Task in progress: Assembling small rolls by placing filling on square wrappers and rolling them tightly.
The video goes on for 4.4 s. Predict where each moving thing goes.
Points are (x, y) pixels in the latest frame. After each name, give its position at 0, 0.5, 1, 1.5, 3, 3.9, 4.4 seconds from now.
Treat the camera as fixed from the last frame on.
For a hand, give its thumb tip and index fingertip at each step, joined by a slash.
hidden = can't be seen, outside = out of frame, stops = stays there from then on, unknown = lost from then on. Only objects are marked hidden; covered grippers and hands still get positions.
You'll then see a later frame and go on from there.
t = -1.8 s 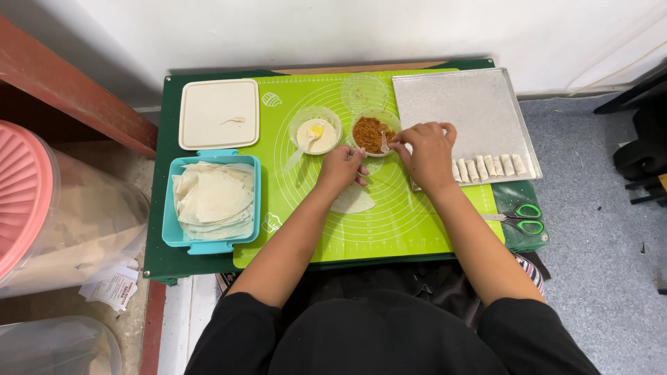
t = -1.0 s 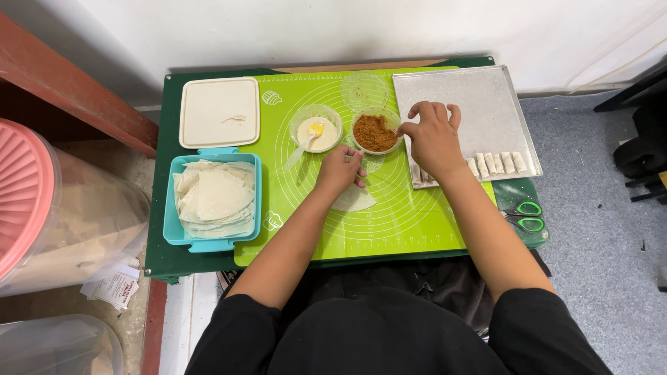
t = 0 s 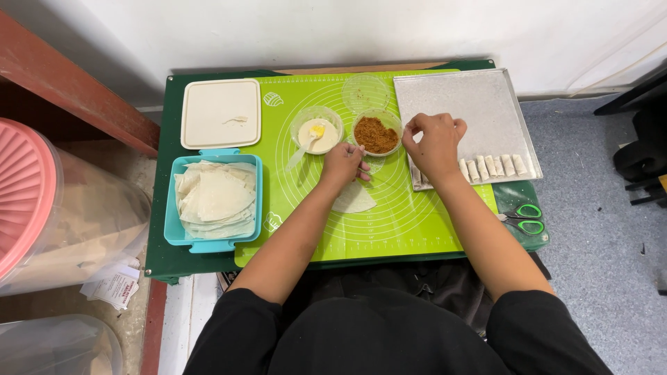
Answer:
small clear plastic spoon: (401, 139) (402, 139) (406, 136) (405, 136) (369, 193) (368, 199) (369, 198)
left hand: (363, 148)/(363, 155) (363, 149)/(364, 156) (363, 148)/(363, 156) (364, 149)/(363, 156) (336, 217)/(333, 208) stops
right hand: (407, 130)/(411, 131) (409, 136)/(413, 134) (419, 133)/(419, 133) (417, 135)/(417, 134) (380, 195)/(383, 192) stops

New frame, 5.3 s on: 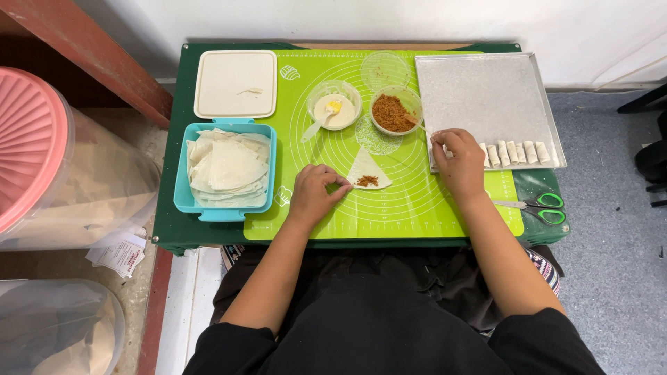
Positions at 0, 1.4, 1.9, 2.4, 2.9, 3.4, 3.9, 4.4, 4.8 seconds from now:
small clear plastic spoon: (420, 125) (370, 178) (385, 165) (385, 169) (369, 168) (373, 172) (385, 170) (371, 174) (387, 176)
right hand: (434, 139)/(435, 141) (389, 178)/(383, 184) (403, 167)/(397, 171) (386, 164)/(387, 156) (366, 169)/(367, 162) (370, 162)/(373, 156) (381, 162)/(387, 159) (369, 168)/(375, 169) (382, 166)/(386, 167)

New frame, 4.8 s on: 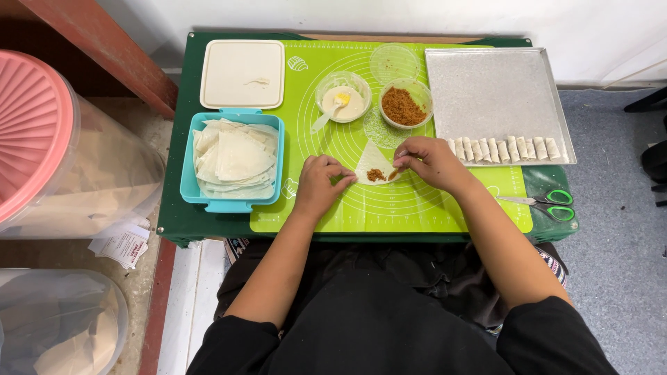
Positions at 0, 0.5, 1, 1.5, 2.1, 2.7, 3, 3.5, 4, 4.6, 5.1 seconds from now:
small clear plastic spoon: (398, 170) (386, 169) (375, 171) (387, 169) (391, 167) (376, 169) (379, 165) (398, 139) (421, 117) stops
pastry brush with yellow bristles: (327, 115) (327, 115) (327, 115) (327, 115) (327, 115) (327, 115) (327, 115) (327, 115) (327, 115) (320, 116) (371, 94)
left hand: (352, 179)/(351, 175) (352, 179)/(352, 175) (352, 180)/(352, 175) (352, 179)/(351, 175) (352, 179)/(352, 174) (352, 179)/(351, 174) (352, 179)/(351, 175) (352, 180)/(351, 175) (352, 177)/(351, 173) (314, 136)/(318, 122) (324, 115)/(309, 108)
right hand: (394, 159)/(398, 160) (381, 159)/(384, 158) (374, 161)/(377, 158) (384, 155)/(386, 155) (385, 156)/(389, 154) (377, 157)/(379, 156) (381, 153)/(384, 152) (403, 131)/(403, 133) (447, 129)/(427, 112) (325, 132)/(319, 109) (378, 89)/(381, 90)

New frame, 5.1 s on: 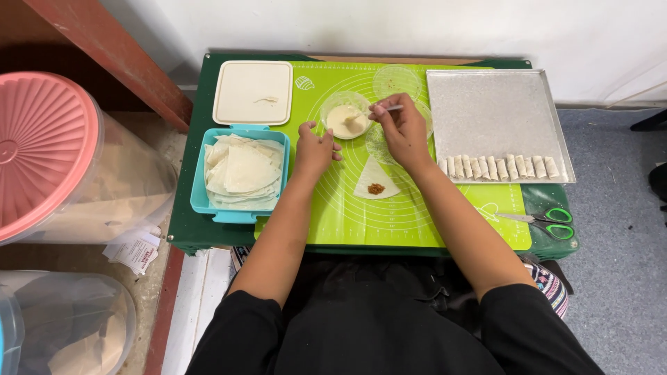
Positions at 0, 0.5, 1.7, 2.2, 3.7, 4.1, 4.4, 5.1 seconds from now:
pastry brush with yellow bristles: (372, 112) (387, 127) (397, 120) (389, 108) (408, 124) (409, 146) stops
left hand: (329, 131)/(315, 124) (332, 127)/(326, 126) (329, 132)/(325, 131) (328, 134)/(324, 132) (351, 164)/(349, 159) (359, 180)/(363, 171) stops
right hand: (378, 109)/(381, 109) (400, 127)/(403, 128) (412, 113)/(415, 116) (411, 92)/(408, 92) (441, 112)/(442, 109) (443, 136)/(443, 134) (440, 139)/(441, 138) (442, 142)/(442, 142)

